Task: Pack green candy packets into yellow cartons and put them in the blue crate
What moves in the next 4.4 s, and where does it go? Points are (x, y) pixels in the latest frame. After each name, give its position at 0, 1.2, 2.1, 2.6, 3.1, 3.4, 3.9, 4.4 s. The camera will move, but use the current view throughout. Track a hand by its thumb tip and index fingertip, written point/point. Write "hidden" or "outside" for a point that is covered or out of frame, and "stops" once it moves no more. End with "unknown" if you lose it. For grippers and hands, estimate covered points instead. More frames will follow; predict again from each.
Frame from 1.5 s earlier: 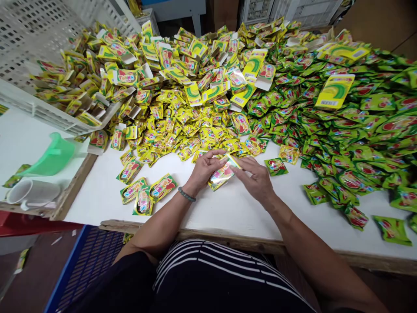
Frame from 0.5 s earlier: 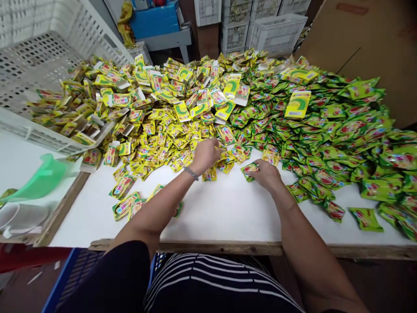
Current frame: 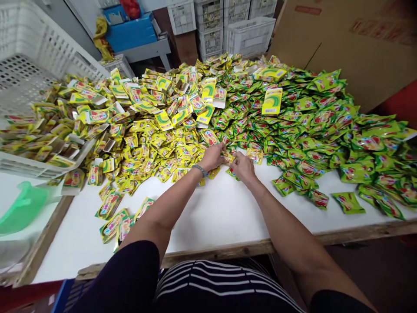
yellow carton: (208, 136) (208, 136) (223, 157) (224, 160) (209, 181) (211, 185) (209, 187) (207, 182)
green candy packet: (229, 156) (233, 155) (249, 146) (257, 144) (230, 167) (222, 171) (209, 177) hidden
left hand: (226, 161)/(226, 152) (232, 162)/(222, 152) (220, 154)/(218, 144) (228, 165)/(220, 160) (211, 176)/(206, 177) (217, 185)/(213, 178) (216, 183)/(212, 174) (209, 173)/(204, 166)
right hand: (229, 163)/(231, 160) (232, 154)/(234, 154) (247, 145)/(251, 147) (253, 143)/(254, 143) (230, 164)/(231, 163) (221, 169)/(228, 171) (216, 171)/(217, 168) (216, 169)/(219, 159)

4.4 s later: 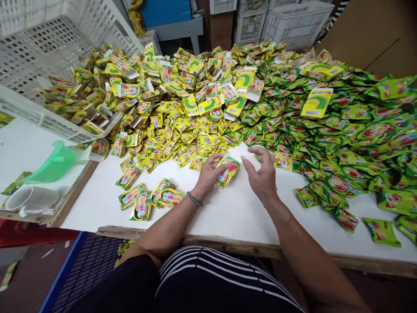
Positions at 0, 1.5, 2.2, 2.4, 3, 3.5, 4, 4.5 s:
yellow carton: (172, 197) (172, 197) (172, 197) (172, 197) (172, 197) (172, 197) (172, 197) (145, 220)
yellow carton: (227, 172) (226, 177) (226, 179) (225, 179) (227, 179) (232, 180) (222, 178) (174, 210)
yellow carton: (162, 190) (162, 190) (162, 190) (162, 190) (162, 190) (162, 190) (162, 190) (131, 202)
left hand: (233, 164)/(226, 157) (232, 169)/(227, 159) (234, 173)/(230, 163) (234, 175)/(232, 166) (235, 177)/(232, 167) (237, 171)/(237, 164) (228, 161)/(226, 156) (177, 210)/(181, 186)
right hand: (240, 161)/(244, 152) (237, 169)/(232, 168) (236, 170)/(231, 168) (236, 170)/(232, 170) (235, 171)/(233, 171) (240, 173)/(235, 174) (233, 168)/(231, 162) (247, 166)/(247, 159)

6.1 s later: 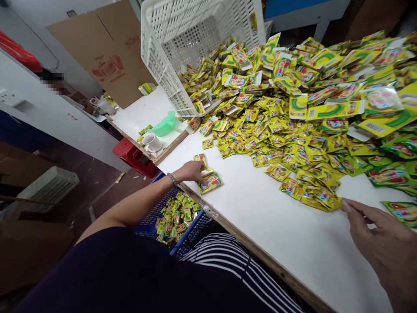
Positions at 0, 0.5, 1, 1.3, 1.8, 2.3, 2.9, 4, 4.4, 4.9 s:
yellow carton: (210, 183) (210, 183) (210, 183) (232, 189) hidden hidden hidden hidden hidden hidden
yellow carton: (206, 172) (197, 169) (196, 166) (213, 192) hidden hidden hidden hidden hidden hidden
yellow carton: (200, 160) (202, 166) (201, 163) (221, 189) hidden hidden hidden hidden hidden hidden
yellow carton: outside outside outside outside outside outside outside outside (316, 168) (301, 172)
green candy packet: (403, 213) (403, 213) (403, 213) (403, 213) (403, 213) (319, 191) hidden outside (350, 184) (330, 180)
yellow candy packet: outside outside outside outside outside hidden hidden (363, 215) stops
yellow candy packet: hidden hidden hidden hidden hidden (290, 181) (301, 175) (335, 164) hidden hidden
left hand: (208, 184)/(204, 170) (198, 174)/(203, 168) (201, 176)/(201, 166) (227, 199)/(223, 186) unknown
right hand: (347, 207)/(342, 202) (345, 207)/(340, 202) (347, 207)/(341, 202) (366, 200)/(360, 195) outside (325, 189)/(329, 185) unknown

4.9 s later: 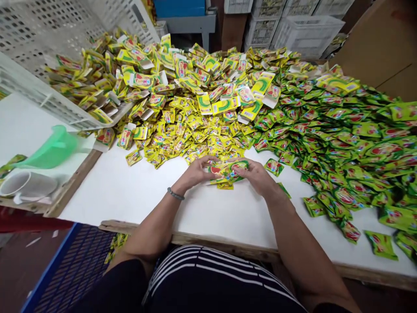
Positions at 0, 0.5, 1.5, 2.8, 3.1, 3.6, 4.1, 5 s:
yellow carton: (220, 170) (213, 160) (222, 178) (221, 171) (223, 176) (226, 178) (220, 175) (144, 187)
green candy packet: (274, 167) (274, 167) (274, 167) (274, 167) (274, 167) (274, 167) (274, 167) (251, 172)
left hand: (222, 179)/(219, 164) (217, 156)/(210, 160) (228, 168)/(224, 170) (230, 168)/(224, 159) (230, 169)/(219, 158) (232, 172)/(227, 161) (223, 163)/(222, 158) (211, 175)/(202, 176)
right hand: (234, 170)/(230, 164) (227, 171)/(227, 167) (240, 165)/(239, 162) (229, 168)/(225, 164) (231, 168)/(227, 165) (232, 169)/(231, 167) (227, 171)/(223, 165) (248, 169)/(255, 163)

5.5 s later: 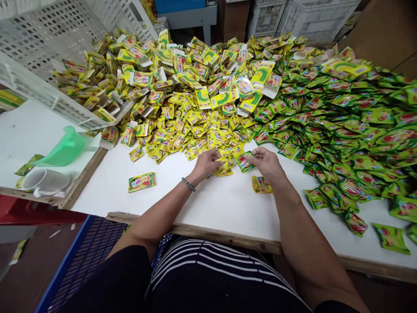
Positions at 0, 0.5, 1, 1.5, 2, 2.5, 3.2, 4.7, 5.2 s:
yellow carton: (224, 97) (224, 97) (226, 93) (223, 148) (229, 169) (225, 168) (218, 165) (217, 167) (166, 170)
green candy packet: (246, 161) (243, 151) (252, 146) (265, 142) (247, 156) hidden hidden hidden hidden
yellow candy packet: (220, 160) (232, 151) hidden hidden hidden hidden hidden hidden hidden
left hand: (229, 163)/(221, 160) (237, 156)/(230, 152) (226, 107)/(224, 87) (228, 142)/(226, 138) (230, 159)/(232, 153) (229, 163)/(226, 156) (225, 160)/(218, 151) (222, 157)/(220, 150) (178, 158)/(176, 155)
right hand: (240, 155)/(250, 156) (237, 151)/(242, 152) (243, 147)/(243, 151) (252, 142)/(252, 143) (237, 156)/(241, 160) (230, 156)/(228, 161) (225, 160)/(225, 151) (223, 160)/(219, 153) (213, 146)/(208, 140)

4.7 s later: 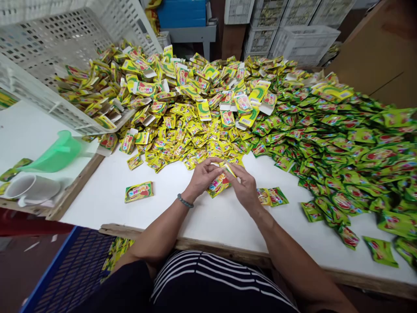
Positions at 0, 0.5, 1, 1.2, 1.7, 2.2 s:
yellow carton: (220, 180) (168, 182) (147, 179) (147, 179) hidden hidden
yellow carton: (333, 90) (333, 90) (326, 88) (310, 90) (281, 82) (214, 116)
left hand: (225, 170)/(222, 162) (180, 169)/(178, 165) (168, 150)/(165, 149) (184, 122)/(176, 119) (222, 104)/(218, 89) (201, 126)/(205, 125)
right hand: (225, 173)/(221, 165) (216, 158)/(210, 152) (326, 88)/(344, 81) (316, 94)/(315, 98) (274, 86)/(283, 86) (214, 113)/(216, 109)

